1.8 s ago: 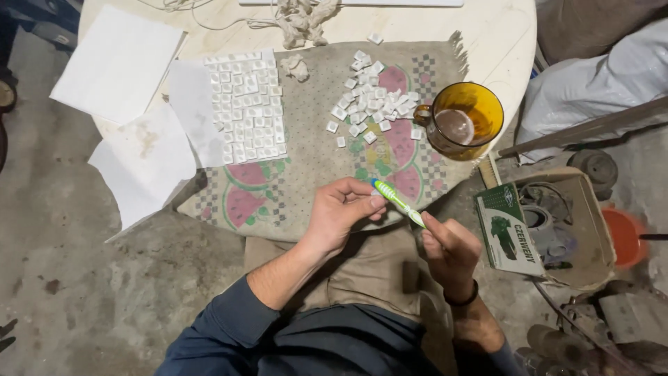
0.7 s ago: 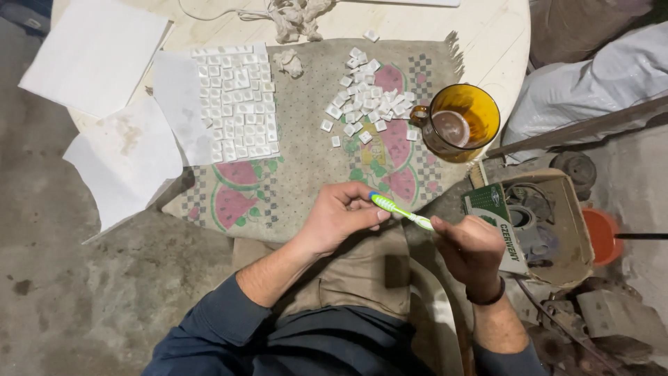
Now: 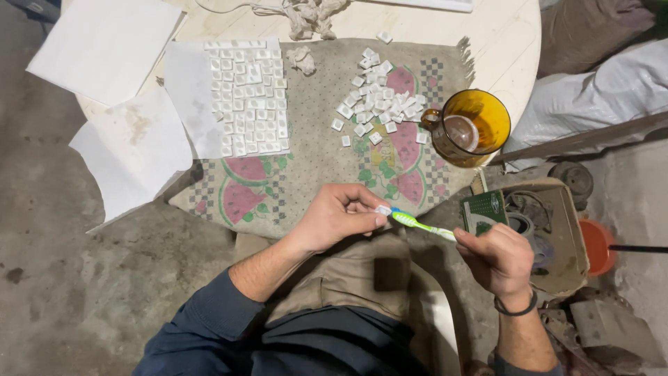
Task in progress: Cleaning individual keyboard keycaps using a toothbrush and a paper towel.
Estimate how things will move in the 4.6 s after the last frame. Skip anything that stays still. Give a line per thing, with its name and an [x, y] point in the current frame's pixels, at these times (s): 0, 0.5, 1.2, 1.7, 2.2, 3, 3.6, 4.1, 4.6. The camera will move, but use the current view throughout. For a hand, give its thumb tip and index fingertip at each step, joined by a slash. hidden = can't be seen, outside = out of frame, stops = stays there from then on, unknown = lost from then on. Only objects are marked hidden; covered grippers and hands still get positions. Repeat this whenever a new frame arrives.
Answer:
green and white toothbrush: [446, 234] [418, 227] [418, 223] [413, 223] [396, 231] [404, 231] [407, 221] [408, 225] [404, 228]
white keycap: [382, 210] [382, 196] [380, 194] [375, 188] [363, 175] [371, 174] [374, 178] stops
left hand: [381, 220]/[385, 211] [380, 206]/[381, 197] [379, 205]/[375, 189] [377, 195]/[379, 186] [363, 180]/[368, 178] [369, 178]/[373, 174] [373, 184]/[376, 177] [370, 188]/[369, 184] [371, 187]/[372, 182]
right hand: [455, 242]/[456, 233] [427, 240]/[430, 227] [421, 239]/[424, 224] [416, 239]/[419, 222] [403, 249]/[406, 234] [410, 247]/[412, 234] [411, 238]/[415, 225] [415, 239]/[419, 228] [409, 244]/[413, 230]

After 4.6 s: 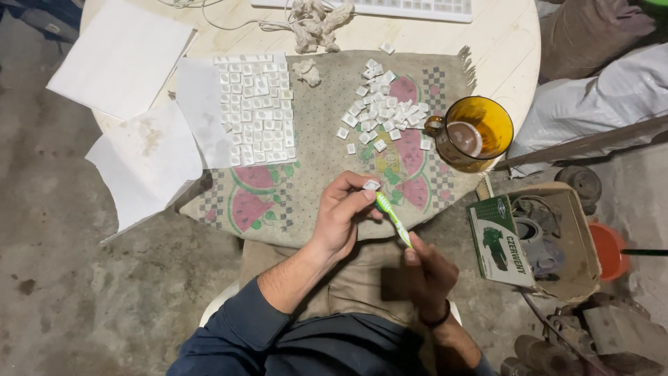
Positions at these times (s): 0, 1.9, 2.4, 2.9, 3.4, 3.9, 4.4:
green and white toothbrush: [403, 233] [455, 171] stops
white keycap: [372, 186] hidden hidden hidden hidden [255, 277] [282, 266]
stained white paper towel: [144, 163] [144, 163] [151, 189] [134, 203] [245, 325] [257, 317] [275, 296]
left hand: [370, 194]/[371, 189] [140, 143]/[137, 133] [144, 151]/[149, 128] [128, 168]/[114, 153] [213, 296]/[215, 280] [260, 285]/[261, 268] [283, 272]/[281, 257]

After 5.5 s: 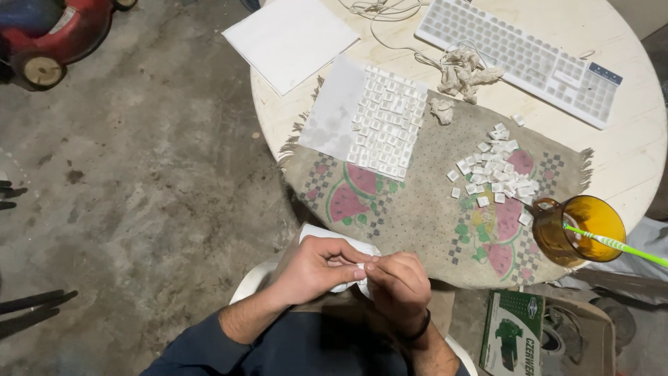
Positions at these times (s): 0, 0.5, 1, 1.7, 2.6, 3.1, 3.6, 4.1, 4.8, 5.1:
white keycap: [361, 267] [352, 246] [353, 259] [355, 263] [378, 238] [338, 142] stops
stained white paper towel: [344, 253] [350, 255] [360, 283] [348, 289] [347, 277] [339, 286] stops
left hand: [361, 274]/[368, 261] [348, 256]/[349, 239] [352, 272]/[355, 263] [352, 272]/[359, 264] [327, 273]/[332, 260] [322, 296]/[328, 289] stops
right hand: [365, 269]/[367, 266] [359, 266]/[368, 249] [376, 253]/[373, 246] [363, 272]/[365, 261] [382, 236]/[384, 230] [342, 141]/[351, 137] [350, 133]/[357, 128] [350, 138]/[357, 134] stops

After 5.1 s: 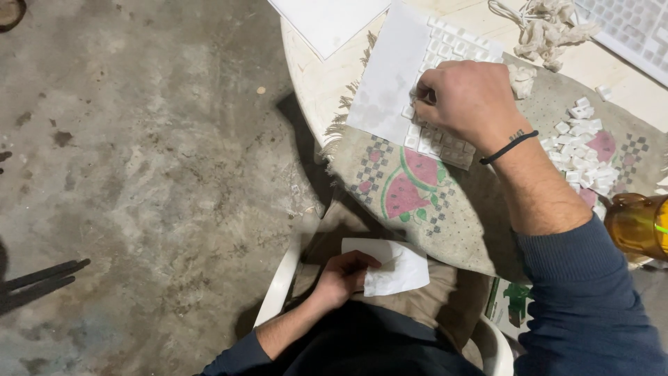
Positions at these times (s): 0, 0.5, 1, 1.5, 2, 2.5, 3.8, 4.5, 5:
green and white toothbrush: outside outside outside outside outside outside outside [625, 226] [664, 225]
white keycap: [409, 112] [409, 112] [409, 109] [416, 107] [417, 95] stops
stained white paper towel: [388, 266] [389, 267] [390, 267] [393, 266] [400, 270] [443, 278] [535, 82] stops
left hand: [370, 274]/[376, 267] [369, 274]/[376, 267] [372, 274]/[379, 266] [369, 273]/[379, 266] [352, 255]/[361, 244] [363, 262]/[364, 210] [462, 44]/[490, 20] [555, 178]/[567, 178] [569, 204]/[568, 196]
right hand: [418, 102]/[428, 96] [423, 101]/[432, 91] [411, 111]/[423, 100] [419, 108]/[432, 97] [394, 285]/[396, 234] [424, 249]/[418, 218] outside outside outside

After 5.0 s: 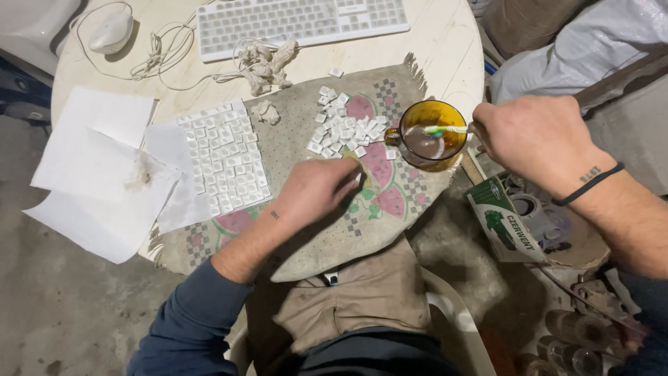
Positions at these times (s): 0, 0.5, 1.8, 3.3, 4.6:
green and white toothbrush: [469, 129] [454, 137] [407, 245] [404, 256] [401, 251]
white keycap: [360, 175] [343, 188] [358, 236] [355, 243] [354, 241]
left hand: [353, 182]/[349, 176] [347, 199]/[351, 187] [367, 243]/[374, 226] [356, 254]/[355, 238] [352, 247]/[354, 235]
right hand: [481, 125]/[491, 123] [467, 135]/[475, 129] [417, 249]/[410, 234] [413, 256]/[408, 243] [413, 250]/[408, 236]

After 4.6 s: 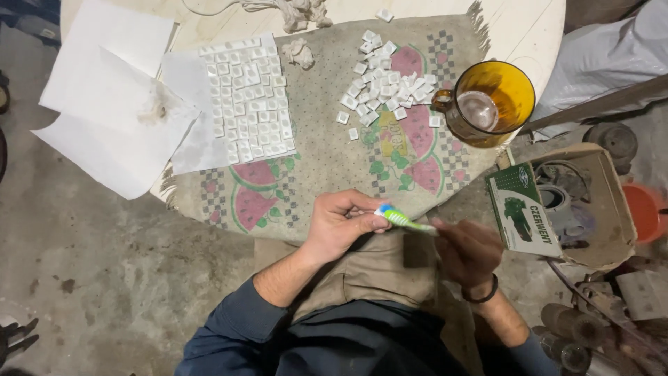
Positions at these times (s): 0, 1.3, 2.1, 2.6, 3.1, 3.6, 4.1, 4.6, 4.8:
green and white toothbrush: [426, 228] [418, 223] [412, 226] [421, 224] [417, 234] [427, 240] [453, 234] [432, 230] [426, 229]
white keycap: [381, 212] [374, 194] [373, 186] [373, 211] [368, 218] [369, 220] [362, 210] [366, 224] [363, 223]
left hand: [378, 217]/[381, 205] [371, 205]/[380, 190] [364, 192]/[375, 178] [371, 218]/[376, 205] [372, 230]/[379, 215] [371, 232]/[380, 220] [363, 218]/[367, 203] [363, 229]/[369, 216] [362, 231]/[372, 218]
right hand: [442, 229]/[440, 214] [430, 231]/[426, 217] [423, 237]/[419, 219] [437, 233]/[429, 216] [430, 243]/[424, 224] [445, 245]/[434, 228] [462, 242]/[456, 226] [443, 235]/[436, 215] [438, 235]/[434, 216]

